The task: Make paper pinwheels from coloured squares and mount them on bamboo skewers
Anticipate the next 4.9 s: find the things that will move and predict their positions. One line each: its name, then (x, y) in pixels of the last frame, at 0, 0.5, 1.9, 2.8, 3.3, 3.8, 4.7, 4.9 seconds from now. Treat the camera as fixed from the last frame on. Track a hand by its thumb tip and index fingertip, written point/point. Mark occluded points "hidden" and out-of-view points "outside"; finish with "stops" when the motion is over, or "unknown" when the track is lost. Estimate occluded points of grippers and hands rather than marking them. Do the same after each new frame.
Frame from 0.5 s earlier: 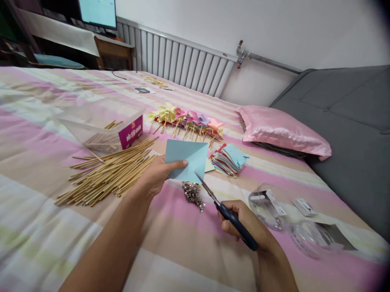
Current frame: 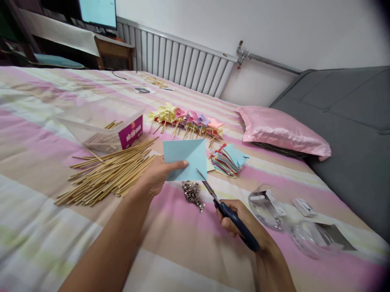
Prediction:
light blue paper square: (186, 160) (189, 165) (199, 162) (221, 171) (186, 147) (184, 148) (191, 152) (190, 151)
navy-handled scissors: (224, 208) (223, 209) (233, 190) (257, 186) (231, 195) (216, 208) (216, 205) (216, 205)
left hand: (190, 163)/(187, 155) (192, 166)/(191, 160) (202, 163)/(198, 162) (218, 177)/(213, 179) (189, 154)/(182, 157) (189, 154)/(183, 155) (196, 157)/(191, 158) (196, 157)/(190, 157)
right hand: (216, 224)/(227, 223) (214, 224)/(226, 223) (219, 196)/(224, 201) (238, 183)/(242, 190) (223, 198)/(226, 208) (211, 215)/(209, 221) (212, 211)/(216, 223) (212, 211)/(218, 225)

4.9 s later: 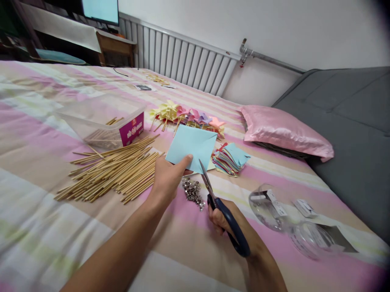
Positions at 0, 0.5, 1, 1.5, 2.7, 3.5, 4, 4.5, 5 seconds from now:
light blue paper square: (191, 148) (191, 147) (192, 147) (193, 148) (194, 149) (217, 165) (225, 185) (219, 175) (191, 147)
navy-handled scissors: (216, 203) (217, 203) (217, 202) (217, 202) (218, 202) (246, 189) (264, 187) (271, 187) (235, 194)
left hand: (197, 154)/(191, 154) (196, 154)/(190, 155) (196, 155)/(189, 154) (197, 156)/(192, 158) (198, 156)/(193, 157) (217, 172)/(213, 175) (220, 178)/(216, 184) (217, 173)/(213, 177) (190, 151)/(185, 157)
right hand: (213, 209)/(218, 223) (208, 208)/(218, 222) (205, 207)/(216, 222) (206, 208)/(216, 220) (204, 205)/(219, 220) (226, 189)/(232, 194) (244, 190)/(250, 192) (256, 182)/(253, 190) (230, 193)/(224, 207)

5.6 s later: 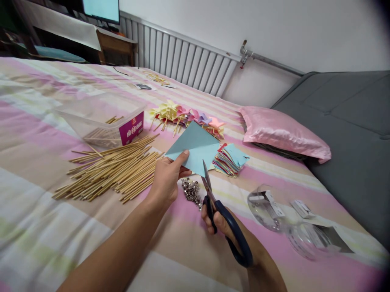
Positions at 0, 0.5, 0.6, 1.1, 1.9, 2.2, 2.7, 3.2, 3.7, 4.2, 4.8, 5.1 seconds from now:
right hand: (213, 212)/(203, 219) (211, 212)/(204, 216) (211, 211)/(204, 216) (211, 213)/(202, 213) (211, 212)/(200, 217) (211, 211)/(200, 218) (210, 214)/(198, 212) (211, 212)/(199, 214) (208, 208)/(204, 221) (206, 206)/(208, 223) (201, 205)/(209, 224) (201, 206)/(210, 222)

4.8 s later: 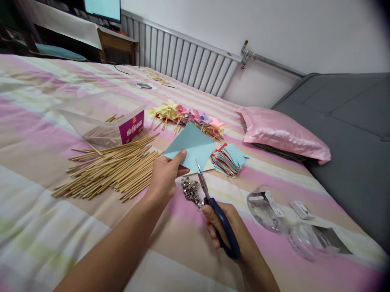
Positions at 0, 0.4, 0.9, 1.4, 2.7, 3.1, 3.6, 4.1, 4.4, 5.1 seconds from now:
light blue paper square: (190, 148) (190, 148) (193, 150) (192, 149) (226, 177) (221, 172) (192, 145) (193, 145) (195, 147) (196, 147)
navy-handled scissors: (211, 203) (212, 203) (213, 203) (212, 203) (269, 189) (270, 189) (230, 196) (214, 205) stops
left hand: (191, 150)/(186, 157) (191, 150)/(186, 155) (194, 153)/(189, 158) (192, 151)/(188, 155) (222, 190)/(219, 189) (220, 186)/(214, 190) (197, 156)/(189, 165) (199, 156)/(193, 162) (201, 157)/(196, 162) (202, 158)/(197, 165)
right hand: (201, 205)/(209, 223) (201, 205)/(210, 222) (204, 205)/(209, 223) (200, 208)/(211, 219) (246, 188)/(255, 187) (247, 184)/(254, 187) (232, 195)/(217, 204) (212, 211)/(202, 215) (212, 210)/(202, 214) (210, 209)/(205, 218)

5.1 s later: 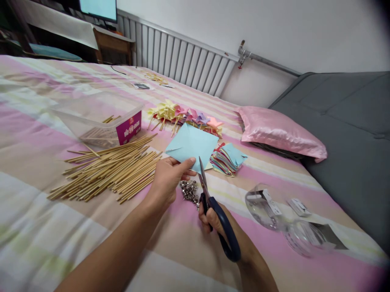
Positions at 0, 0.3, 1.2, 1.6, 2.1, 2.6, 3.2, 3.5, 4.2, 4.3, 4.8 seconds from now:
light blue paper square: (193, 147) (192, 146) (190, 146) (191, 145) (191, 145) (195, 147) (196, 149) (186, 151) (211, 192) (212, 198) (210, 192)
navy-handled scissors: (211, 203) (210, 202) (210, 202) (210, 202) (209, 202) (210, 202) (209, 202) (211, 203) (250, 188) (254, 188) (251, 188)
left hand: (199, 158)/(194, 165) (199, 158)/(193, 164) (198, 157)/(192, 163) (197, 157)/(192, 164) (196, 157)/(190, 164) (200, 161)/(194, 166) (202, 161)/(196, 167) (193, 157)/(189, 161) (198, 197)/(195, 191) (202, 203)/(199, 199) (216, 179)/(214, 184)
right hand: (207, 209)/(203, 218) (206, 207)/(203, 221) (201, 206)/(205, 220) (197, 204)/(206, 220) (198, 206)/(205, 220) (199, 206)/(206, 220) (196, 202)/(207, 219) (199, 210)/(211, 219) (232, 191)/(237, 197) (232, 192)/(239, 194) (225, 191)/(234, 194)

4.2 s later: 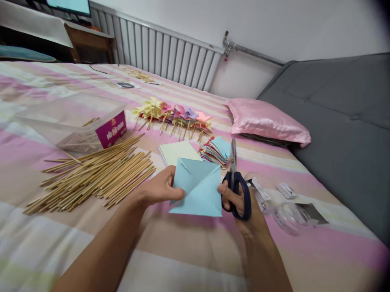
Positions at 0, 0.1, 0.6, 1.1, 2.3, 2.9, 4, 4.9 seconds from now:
light blue paper square: (197, 188) (199, 193) (197, 188) (211, 170) (169, 158) (169, 158) (173, 164) (174, 161)
navy-handled scissors: (235, 179) (239, 179) (236, 180) (247, 182) (218, 202) (214, 204) stops
left hand: (184, 194)/(180, 189) (188, 200)/(185, 197) (201, 174)/(201, 179) (192, 163)/(194, 171) (167, 152)/(165, 153) (167, 153)/(166, 152) (174, 158)/(171, 160) (174, 158)/(172, 160)
right hand: (218, 185)/(224, 190) (217, 185)/(226, 187) (211, 186)/(221, 187) (225, 178)/(235, 183) (215, 222)/(221, 217) (213, 220)/(222, 221) (202, 222)/(217, 218) (200, 214)/(218, 219)

